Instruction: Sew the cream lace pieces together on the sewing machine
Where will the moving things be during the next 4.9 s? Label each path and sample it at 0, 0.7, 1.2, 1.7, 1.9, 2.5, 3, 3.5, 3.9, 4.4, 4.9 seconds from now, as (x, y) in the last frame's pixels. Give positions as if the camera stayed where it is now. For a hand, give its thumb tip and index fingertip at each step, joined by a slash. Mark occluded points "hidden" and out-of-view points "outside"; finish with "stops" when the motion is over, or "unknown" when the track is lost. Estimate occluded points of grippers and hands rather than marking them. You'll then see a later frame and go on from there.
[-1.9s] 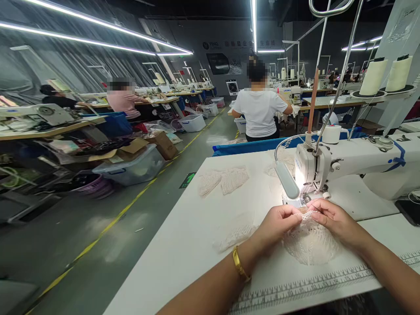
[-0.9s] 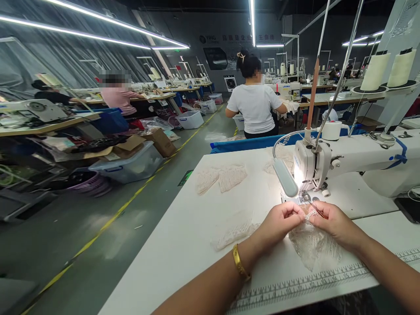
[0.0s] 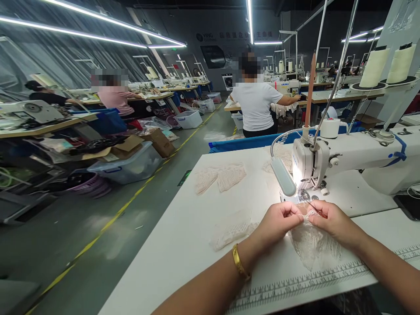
cream lace cup piece: (314, 242) (314, 241) (314, 238) (314, 234) stops
left hand: (304, 219)/(298, 222) (304, 220)/(300, 222) (302, 219)/(297, 220) (299, 217)/(295, 219) (299, 216)/(294, 219) (299, 215)/(294, 217) (294, 216)/(295, 215) (295, 215)/(295, 215) (303, 217)/(298, 220) stops
right hand: (307, 217)/(321, 219) (306, 217)/(321, 219) (308, 215)/(318, 219) (311, 216)/(317, 219) (312, 216)/(315, 219) (312, 212)/(314, 215) stops

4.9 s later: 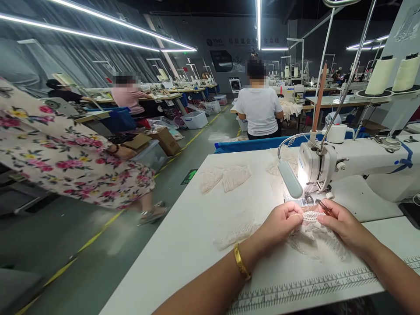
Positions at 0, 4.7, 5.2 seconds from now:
cream lace panel: hidden (234, 261) (245, 270)
red-handled thread snips: (324, 207) hidden (306, 254)
left hand: (305, 219)/(303, 220) (225, 242)/(235, 221) (257, 246)/(252, 256)

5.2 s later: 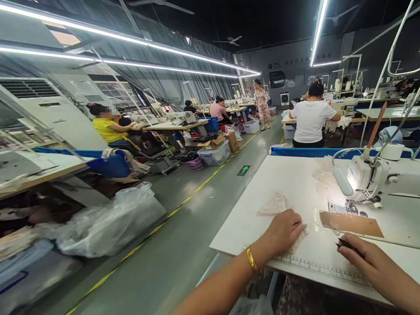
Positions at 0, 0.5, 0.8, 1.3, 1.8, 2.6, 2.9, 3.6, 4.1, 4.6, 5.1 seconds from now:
cream lace panel: (293, 238) (296, 237) (293, 240) (297, 243) (299, 243) (299, 244) (300, 244) (284, 232) (282, 235) (284, 235) (286, 235)
red-handled thread snips: (345, 246) (313, 228) (315, 224) (317, 224) (308, 224) (308, 223) (306, 223) (319, 213) (294, 216) (298, 212) (293, 199)
left hand: (303, 226)/(298, 231) (295, 220)/(302, 223) (301, 225)/(299, 224) (300, 224)/(302, 226) (300, 226)/(300, 225) (301, 225)/(300, 227) (301, 225)/(300, 227) (275, 204)/(273, 195) (289, 200)/(285, 202) (279, 204)/(279, 200) (278, 203)/(280, 203)
right hand: (338, 249)/(342, 255) (310, 229)/(311, 231) (309, 224)/(314, 230) (312, 225)/(316, 227) (310, 226)/(311, 229) (312, 228)/(311, 228) (311, 231)/(309, 226) (314, 213)/(315, 216) (290, 217)/(292, 221) (291, 214)/(293, 215) (289, 204)/(292, 207)

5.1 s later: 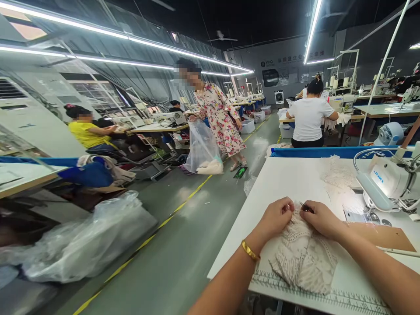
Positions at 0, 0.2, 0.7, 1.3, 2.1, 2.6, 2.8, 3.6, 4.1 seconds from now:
red-handled thread snips: (306, 208) (304, 208) (305, 210) (299, 214) (296, 211) (314, 209) (299, 238) (310, 214) (299, 207)
left hand: (290, 214)/(293, 214) (298, 214)/(293, 216) (292, 218)/(295, 218) (292, 217)/(294, 216) (293, 216)/(294, 215) (287, 202)/(289, 202) (290, 210)/(288, 202) (296, 210)/(294, 213) (295, 210)/(295, 215)
right hand: (303, 214)/(306, 218) (304, 216)/(307, 219) (305, 215)/(307, 219) (304, 217)/(302, 222) (306, 226)/(299, 218) (309, 213)/(307, 211) (300, 239)/(295, 230) (304, 215)/(304, 220) (300, 211)/(300, 214)

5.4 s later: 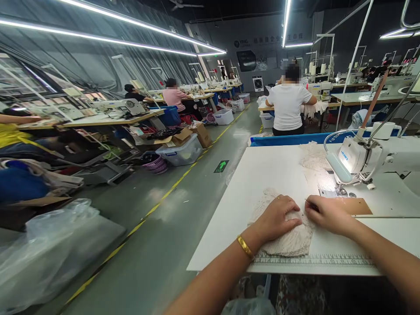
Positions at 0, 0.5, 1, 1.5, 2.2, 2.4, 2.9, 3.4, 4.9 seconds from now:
cream lace panel: (290, 236) (290, 237) (290, 231) (277, 207) (277, 208) (280, 204) (347, 239) (351, 219) (345, 223)
left hand: (301, 222)/(300, 214) (302, 222)/(300, 215) (282, 210)/(280, 208) (275, 193)/(275, 190) (274, 189)/(269, 194) (274, 176)/(266, 184) (338, 208)/(323, 203) (326, 212)/(335, 213) (334, 201)/(340, 209)
right hand: (308, 209)/(308, 215) (308, 209)/(309, 214) (350, 307)/(353, 313) unknown

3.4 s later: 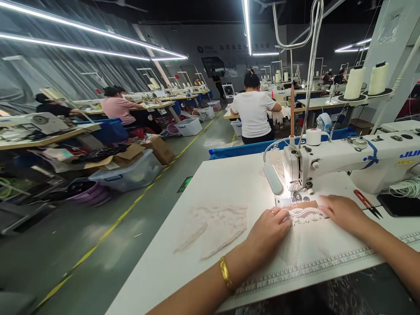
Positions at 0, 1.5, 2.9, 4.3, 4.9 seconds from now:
cream lace panel: (304, 229) (295, 238) (293, 235) stops
left hand: (280, 227)/(290, 226) (286, 214)/(293, 222) (295, 219)/(298, 218) (280, 211)/(287, 213) (289, 215)/(287, 224)
right hand: (318, 208)/(315, 209) (310, 250)/(313, 258) (306, 246)/(309, 255) (299, 216)/(290, 217) (307, 220)/(296, 225)

